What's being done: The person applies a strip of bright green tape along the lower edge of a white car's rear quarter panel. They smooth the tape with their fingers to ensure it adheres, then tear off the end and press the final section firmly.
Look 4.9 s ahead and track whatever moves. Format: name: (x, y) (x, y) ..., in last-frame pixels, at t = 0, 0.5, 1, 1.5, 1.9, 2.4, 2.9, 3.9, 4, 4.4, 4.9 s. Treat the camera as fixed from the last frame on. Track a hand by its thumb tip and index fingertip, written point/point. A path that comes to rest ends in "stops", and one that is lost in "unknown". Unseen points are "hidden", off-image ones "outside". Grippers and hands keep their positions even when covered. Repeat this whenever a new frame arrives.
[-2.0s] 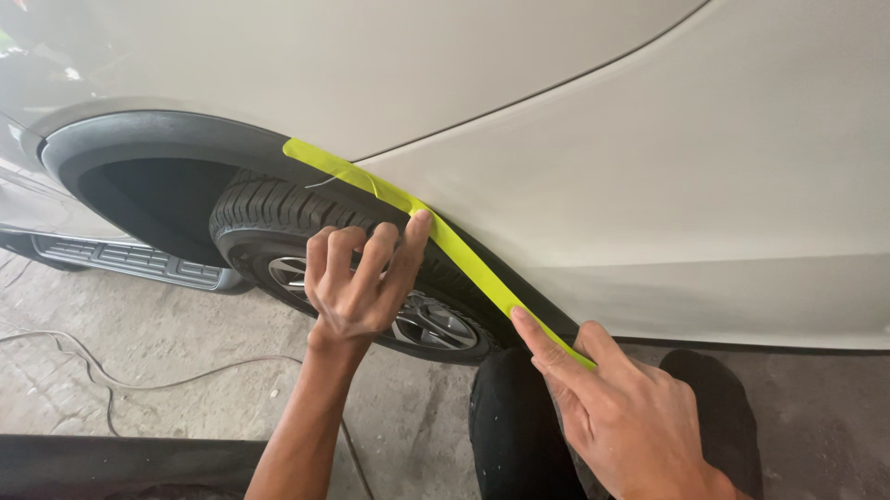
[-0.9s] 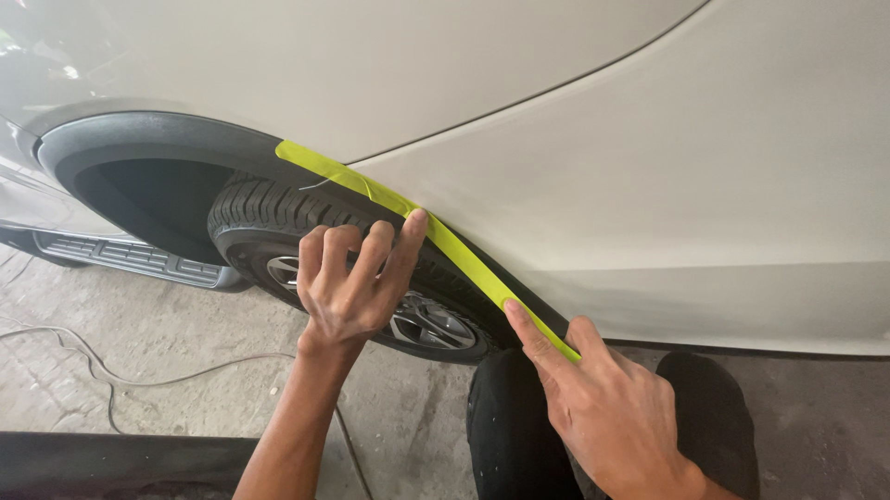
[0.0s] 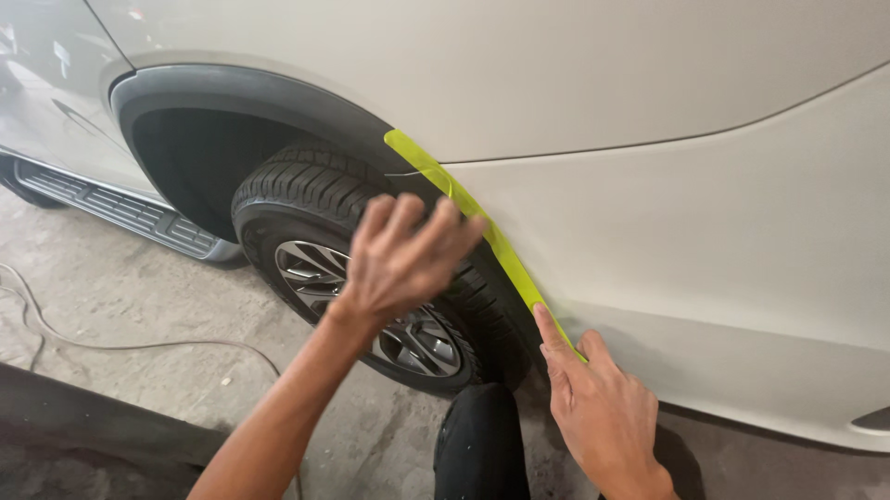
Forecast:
roll of bright green masking tape: (580, 360) (585, 361) (574, 360) (564, 361) (562, 364) (559, 364) (556, 369) (559, 367) (559, 368) (556, 366) (556, 359)
left hand: (457, 223)/(474, 206) (414, 147)/(421, 148) (465, 240)/(477, 216) (459, 267)/(504, 238) (460, 281)/(505, 248) (458, 274)/(504, 246) (456, 284)/(504, 252) (453, 291)/(502, 257) (455, 290)/(503, 258) (479, 296)/(521, 274) (459, 270)/(499, 250)
right hand: (551, 355)/(540, 304) (558, 355)/(544, 301) (547, 361)/(540, 307) (542, 367)/(536, 306) (543, 367)/(537, 307) (539, 368)/(534, 310) (537, 374)/(530, 313) (546, 371)/(533, 310) (545, 372)/(534, 311) (539, 368)/(532, 308) (535, 361)/(530, 304)

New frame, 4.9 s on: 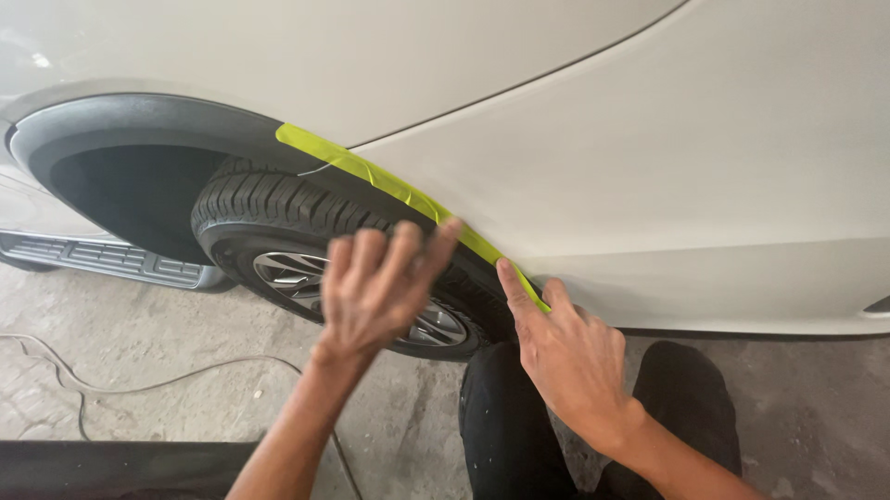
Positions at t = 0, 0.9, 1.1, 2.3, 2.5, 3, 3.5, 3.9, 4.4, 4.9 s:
roll of bright green masking tape: (542, 308) (540, 305) (541, 308) (576, 361) (574, 364) (559, 375) (565, 361) (563, 356) stops
left hand: (416, 243)/(448, 212) (439, 248)/(437, 241) (470, 245)/(418, 252) (495, 270)/(436, 246) (494, 270)/(437, 242) (491, 272)/(436, 246) (499, 273)/(438, 254) (512, 274)/(445, 249) (526, 281)/(449, 248) (523, 279)/(450, 246)
right hand: (523, 315)/(503, 258) (516, 315)/(503, 254) (509, 315)/(503, 256) (549, 370)/(538, 311) (550, 377)/(535, 316) (540, 389)/(534, 324) (552, 374)/(540, 310) (549, 362)/(542, 304) (555, 358)/(550, 302) (554, 356)/(550, 299)

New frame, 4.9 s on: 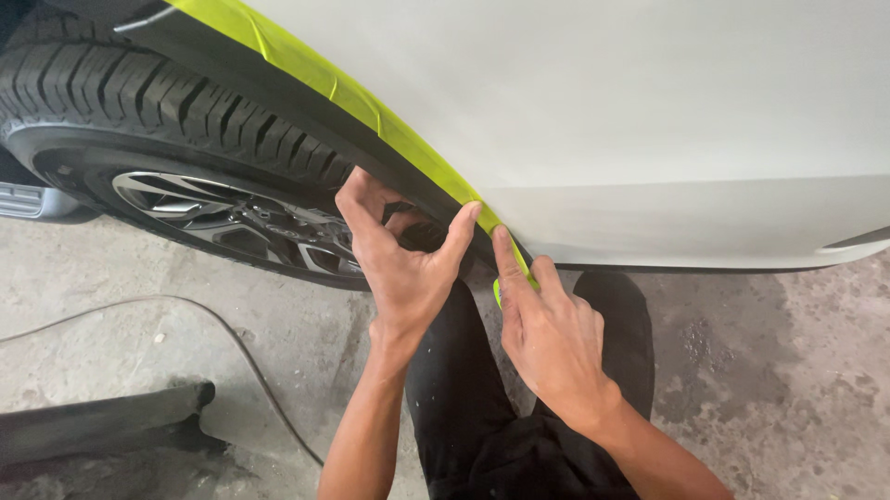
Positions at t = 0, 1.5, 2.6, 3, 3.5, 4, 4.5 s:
roll of bright green masking tape: (519, 287) (541, 293) (542, 297) (540, 293) (539, 295) (556, 326) (552, 300)
left hand: (474, 206)/(382, 160) (479, 227)/(397, 181) (487, 230)/(404, 185) (492, 237)/(405, 187) (498, 249)/(440, 200) (494, 254)/(434, 203) (494, 255)/(430, 206)
right hand: (502, 293)/(503, 229) (515, 337)/(518, 280) (515, 308)/(514, 250) (514, 307)/(514, 248) (513, 315)/(520, 257) (542, 309)/(549, 330) (531, 266)/(537, 311)

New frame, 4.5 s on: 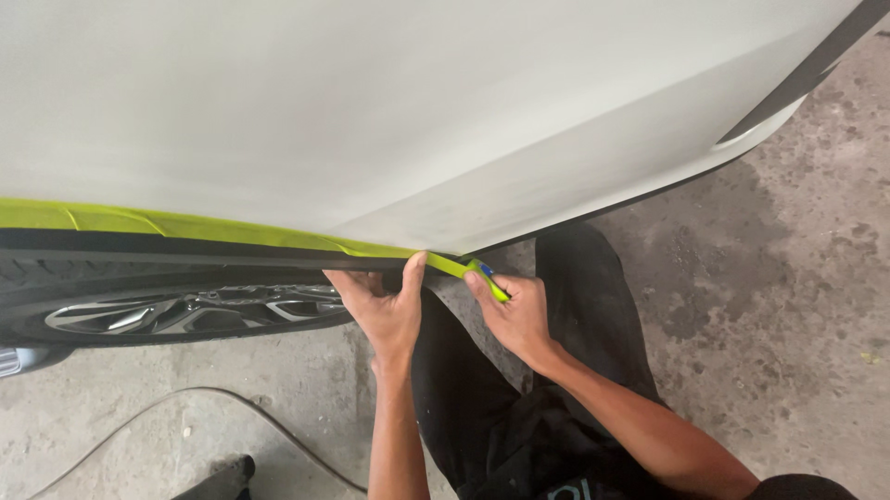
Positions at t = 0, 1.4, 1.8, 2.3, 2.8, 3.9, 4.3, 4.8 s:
roll of bright green masking tape: (488, 281) (490, 278) (491, 271) (497, 272) (489, 278) (510, 273) (515, 273) (519, 308)
left hand: (421, 256)/(337, 233) (457, 253)/(390, 234) (459, 250)/(396, 225) (463, 253)/(403, 230) (472, 248)/(415, 221) (484, 231)/(423, 199) (489, 229)/(425, 196) (502, 228)/(419, 201)
right hand: (452, 256)/(480, 296) (446, 240)/(484, 291) (449, 234)/(486, 270) (459, 239)/(491, 277) (471, 244)/(481, 241) (507, 224)/(502, 231) (508, 224)/(506, 242) (520, 245)/(513, 260)

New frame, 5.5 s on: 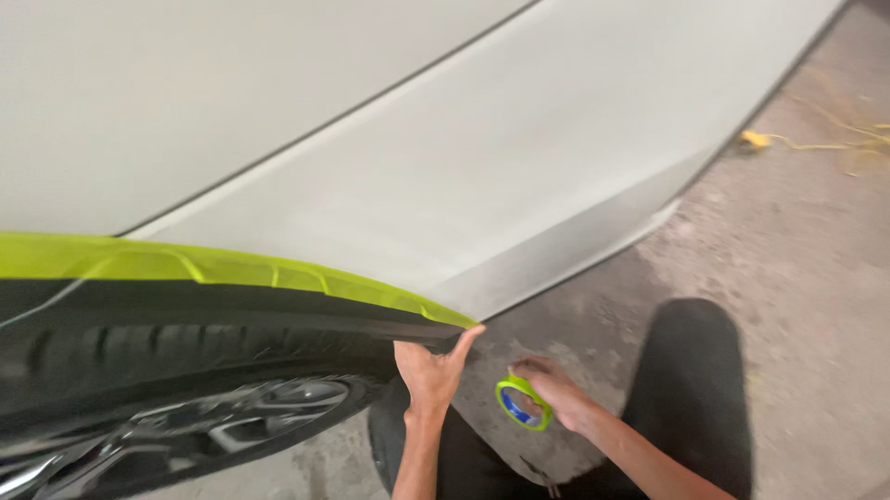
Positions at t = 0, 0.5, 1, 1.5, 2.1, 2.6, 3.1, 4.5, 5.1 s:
roll of bright green masking tape: (523, 403) (501, 382) (517, 368) (512, 415) (553, 392) (551, 409) (560, 356) (587, 368) (584, 375)
left hand: (478, 326)/(437, 311) (394, 314)/(215, 306) (342, 313)/(259, 305) (22, 208)/outside unknown
right hand: (507, 363)/(504, 371) (473, 352)/(473, 362) (479, 340)/(477, 344) (504, 351)/(505, 356) (505, 372)/(509, 377) (527, 398)/(530, 407) (552, 354)/(545, 353) (577, 371)/(571, 368) (576, 378)/(570, 377)

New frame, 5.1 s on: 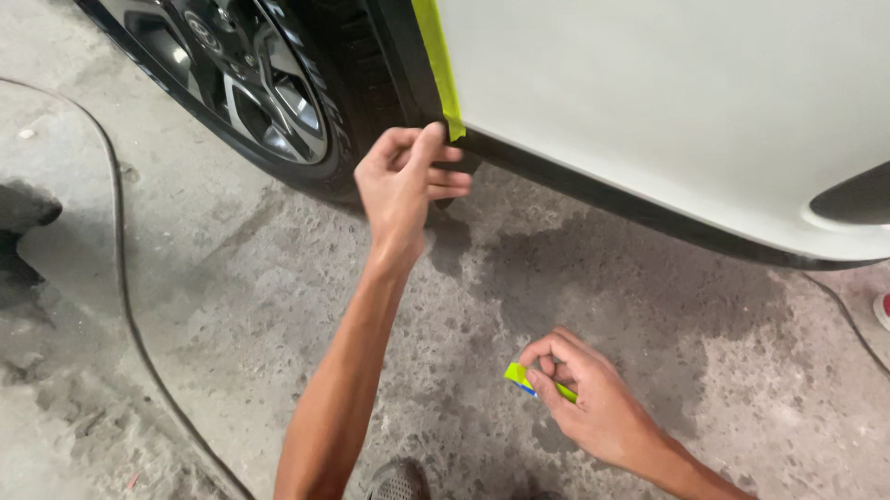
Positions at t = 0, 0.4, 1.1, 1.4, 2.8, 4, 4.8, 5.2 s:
roll of bright green masking tape: (541, 382) (541, 394) (541, 401) (538, 402) (540, 401) (537, 400) (535, 401) (522, 393)
left hand: (435, 128)/(441, 133) (447, 135)/(439, 118) (459, 110)/(460, 110) (450, 111)/(447, 104) (447, 90)/(462, 107) (453, 95)/(463, 105) (454, 102)/(459, 126) (451, 101)/(439, 128)
right hand: (531, 375)/(526, 368) (529, 386)/(525, 381) (527, 394)/(523, 388) (525, 395)/(521, 389) (527, 392)/(523, 386) (522, 392)/(520, 388) (520, 392)/(516, 388) (510, 386)/(504, 379)

